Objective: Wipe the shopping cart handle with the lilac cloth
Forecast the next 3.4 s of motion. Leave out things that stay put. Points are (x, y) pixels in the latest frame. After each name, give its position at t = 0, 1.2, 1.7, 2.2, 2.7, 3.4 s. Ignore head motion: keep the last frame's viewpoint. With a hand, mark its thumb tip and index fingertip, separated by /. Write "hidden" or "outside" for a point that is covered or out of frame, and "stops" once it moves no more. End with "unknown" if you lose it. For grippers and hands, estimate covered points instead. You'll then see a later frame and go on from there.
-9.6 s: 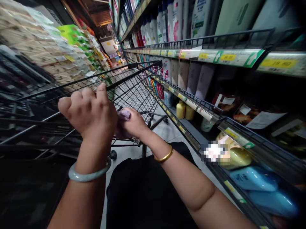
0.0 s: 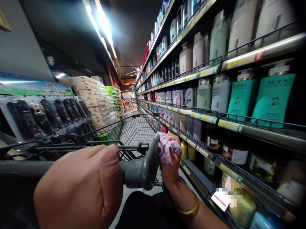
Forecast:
black wire shopping cart: (127, 140) (119, 153) (120, 165) (122, 171) (127, 167) (117, 166)
lilac cloth: (168, 148) (131, 127) (122, 132) (142, 130) (148, 123) (137, 128)
left hand: (113, 159)/(112, 180) (119, 126)/(116, 131) (116, 125)/(106, 133) (123, 126)/(117, 134) (127, 129)/(125, 132) (59, 145)/(53, 159)
right hand: (166, 142)/(165, 144) (129, 123)/(131, 119) (126, 129)/(121, 123) (147, 132)/(144, 129) (147, 130)/(146, 123) (134, 132)/(136, 120)

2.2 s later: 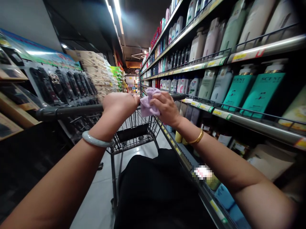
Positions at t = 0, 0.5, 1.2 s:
lilac cloth: (150, 103) (155, 98) (146, 101)
left hand: (137, 96)/(130, 104) (139, 99)/(136, 104) (94, 100)/(85, 112)
right hand: (154, 105)/(151, 103) (154, 103)/(153, 99) (144, 103)/(146, 95)

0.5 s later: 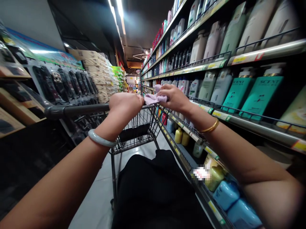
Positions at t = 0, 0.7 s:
black wire shopping cart: (135, 127) (129, 125)
lilac cloth: (155, 99) (146, 101)
left hand: (139, 99)/(136, 104) (95, 100)/(86, 112)
right hand: (154, 103)/(153, 99) (144, 103)/(146, 95)

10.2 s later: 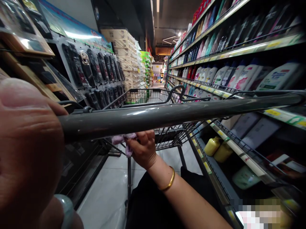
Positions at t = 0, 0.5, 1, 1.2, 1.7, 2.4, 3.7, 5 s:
black wire shopping cart: hidden hidden hidden (165, 103) (174, 114) (152, 111) (155, 121) (165, 126)
lilac cloth: (124, 141) (113, 142) (120, 125) (137, 128) (170, 78) (210, 76) (299, 90) (280, 98)
right hand: (129, 140)/(126, 141) (114, 140)/(113, 140) (123, 124)/(119, 119) (136, 128)/(134, 124) (169, 78)/(169, 79) (199, 80)/(204, 85) (299, 91)/(295, 89) (280, 103)/(277, 100)

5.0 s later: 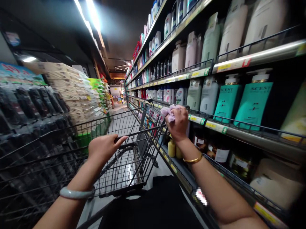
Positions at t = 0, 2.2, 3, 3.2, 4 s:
black wire shopping cart: (112, 153) (131, 138) stops
lilac cloth: (168, 114) (161, 121) (145, 130) (155, 126) (148, 131)
left hand: (126, 137)/(114, 146) (130, 137)/(128, 136) (132, 134)/(128, 137) stops
right hand: (168, 117)/(169, 115) (159, 122)/(160, 121) (143, 132)/(141, 129) (153, 126)/(152, 123) (146, 130)/(145, 128)

